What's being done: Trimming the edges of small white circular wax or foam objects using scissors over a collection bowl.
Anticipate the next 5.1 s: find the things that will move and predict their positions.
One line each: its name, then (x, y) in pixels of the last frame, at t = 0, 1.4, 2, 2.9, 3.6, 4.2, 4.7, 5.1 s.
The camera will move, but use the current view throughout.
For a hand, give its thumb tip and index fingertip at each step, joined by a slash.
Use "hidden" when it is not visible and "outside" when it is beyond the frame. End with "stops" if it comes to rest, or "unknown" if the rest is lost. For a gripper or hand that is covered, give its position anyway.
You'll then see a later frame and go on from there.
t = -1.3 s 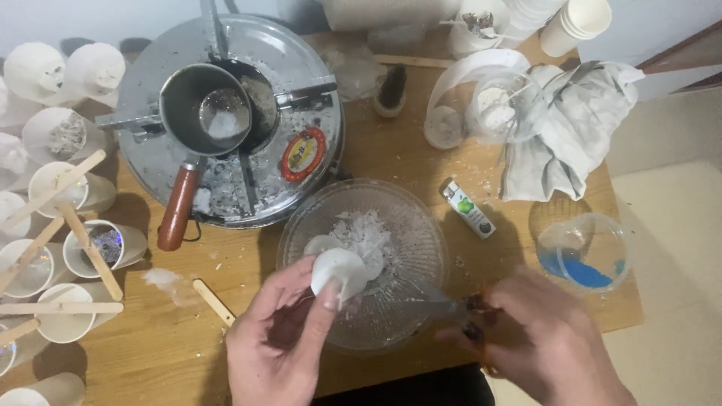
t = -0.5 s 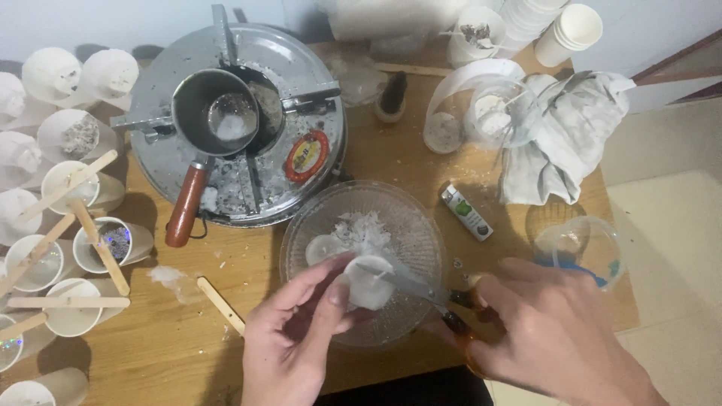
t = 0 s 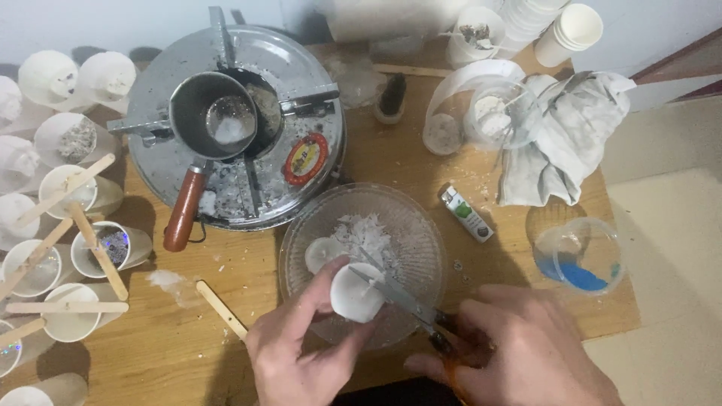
orange-handled scissors: (426, 318) (429, 325) (415, 328) (410, 331) stops
round white wax candle: (358, 292) (353, 286) (356, 287) (348, 287) (349, 281) (343, 280) stops
left hand: (377, 304)/(345, 262) (363, 308)/(337, 259) (374, 301)/(346, 250) (368, 297)/(339, 255) (372, 296)/(335, 254) (364, 294)/(331, 248) (365, 297)/(318, 255) (361, 297)/(321, 256)
right hand: (413, 365)/(484, 355) (413, 369)/(475, 367) (398, 378)/(467, 369) (391, 388)/(458, 370) (398, 364)/(467, 369) (389, 372)/(463, 375) (395, 391)/(448, 378) (390, 377)/(461, 376)

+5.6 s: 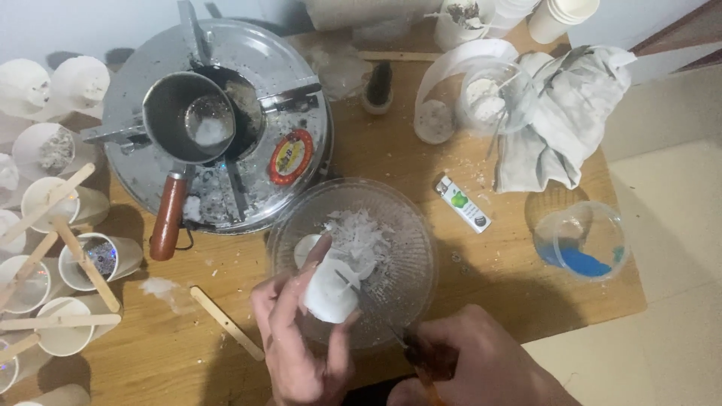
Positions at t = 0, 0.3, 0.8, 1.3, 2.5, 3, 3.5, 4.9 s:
orange-handled scissors: (404, 337) (404, 334) (404, 325) (413, 321) (392, 254) (383, 258) stops
round white wax candle: (332, 291) (336, 287) (338, 290) (340, 284) (334, 293) (290, 288) (288, 281) (287, 275)
left hand: (355, 306)/(309, 268) (354, 304)/(314, 266) (355, 294)/(317, 267) (363, 292)/(319, 261) (353, 296)/(319, 260) (301, 293)/(271, 255) (308, 281)/(274, 251) (304, 278)/(273, 248)
right hand: (395, 394)/(453, 375) (385, 388)/(452, 377) (383, 381)/(454, 360) (393, 361)/(450, 351) (413, 302)/(422, 257) (390, 129)/(367, 138) (383, 125)/(380, 145) (373, 146)/(358, 137)

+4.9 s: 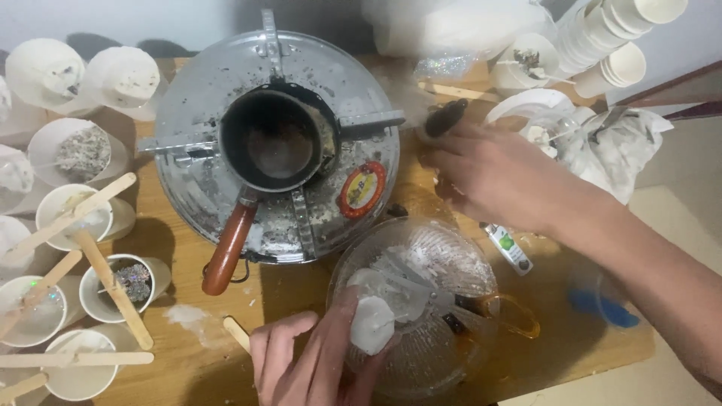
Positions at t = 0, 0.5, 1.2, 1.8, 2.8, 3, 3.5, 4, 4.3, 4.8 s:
right hand: (441, 184)/(426, 173) (438, 187)/(433, 180) (437, 190)/(436, 189) (462, 250)/(452, 236) (474, 205)/(442, 172) (469, 195)/(447, 178) (468, 196)/(445, 167) (466, 176)/(447, 166) (457, 173)/(433, 161) (458, 190)/(453, 182)

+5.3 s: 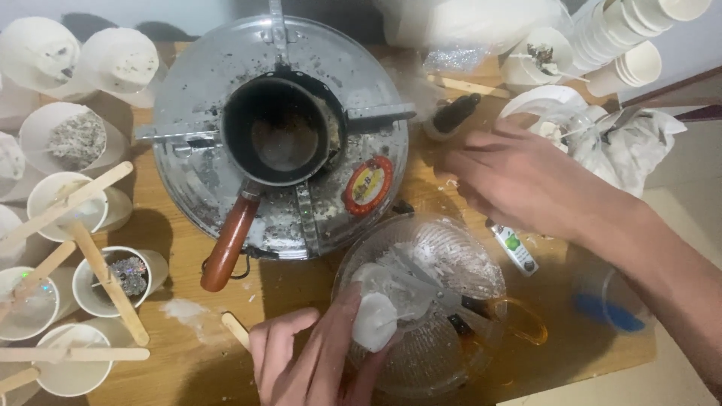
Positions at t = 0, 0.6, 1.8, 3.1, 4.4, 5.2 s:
round white wax candle: (375, 321) (377, 319) (379, 320) (356, 349) hidden (339, 348)
left hand: (395, 323)/(359, 287) (395, 321)/(360, 288) (392, 320)/(359, 286) (283, 371)/(293, 368) unknown
right hand: (466, 187)/(445, 179) (463, 185)/(449, 183) (457, 196)/(443, 192) (522, 254)/(509, 232) (502, 249)/(471, 182) (502, 252)/(463, 203)

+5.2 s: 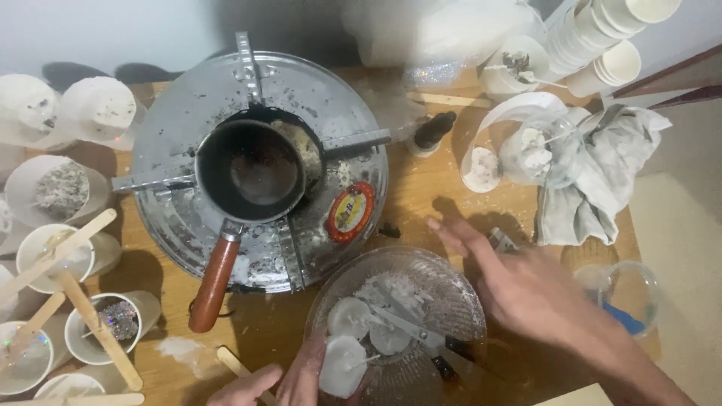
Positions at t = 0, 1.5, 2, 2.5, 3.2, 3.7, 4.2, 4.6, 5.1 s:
orange-handled scissors: (438, 342) (438, 342) (438, 342) (438, 342) (438, 342) (451, 353) (519, 363) (508, 394) (493, 366)
round white wax candle: (343, 367) hidden hidden (354, 382) (371, 398) (376, 385) (386, 385) (417, 366) (434, 389)
right hand: (495, 265)/(450, 219) (490, 264)/(461, 237) (474, 262)/(429, 221) (551, 319)/(541, 264) (455, 334)/(422, 309) (474, 391)/(498, 359) (572, 398)/(576, 367) outside/(537, 374) (520, 405)/(547, 381)

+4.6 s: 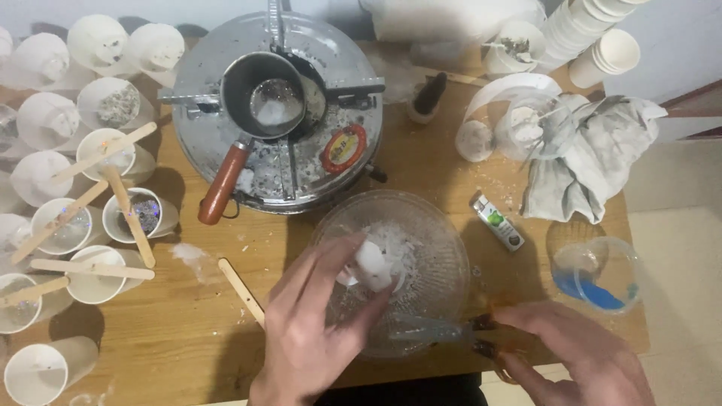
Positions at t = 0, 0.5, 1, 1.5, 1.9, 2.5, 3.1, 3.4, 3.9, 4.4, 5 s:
orange-handled scissors: (465, 333) (456, 312) (434, 325) (434, 326) (431, 328) (440, 332) (445, 330) (440, 332) (448, 325) stops
round white wax candle: (371, 265) (378, 274) (385, 285) (373, 284) (374, 289) (373, 287) (381, 286) stops
left hand: (391, 286)/(359, 242) (407, 279)/(370, 249) (411, 311)/(372, 264) (400, 292)/(358, 259) (401, 299)/(359, 264) (402, 290)/(362, 262) (408, 293)/(367, 265) (403, 299)/(365, 262) (412, 289)/(371, 263) (404, 301)/(367, 263) (405, 291)/(367, 259)
right hand: (499, 358)/(494, 317) (478, 353)/(504, 328) (428, 367)/(474, 331) (452, 359)/(476, 358) (426, 368)/(477, 349) (455, 359)/(481, 360) (465, 370)/(485, 354) (426, 385)/(485, 350) (474, 367)/(492, 352) (447, 365)/(483, 353) (469, 363)/(485, 367)

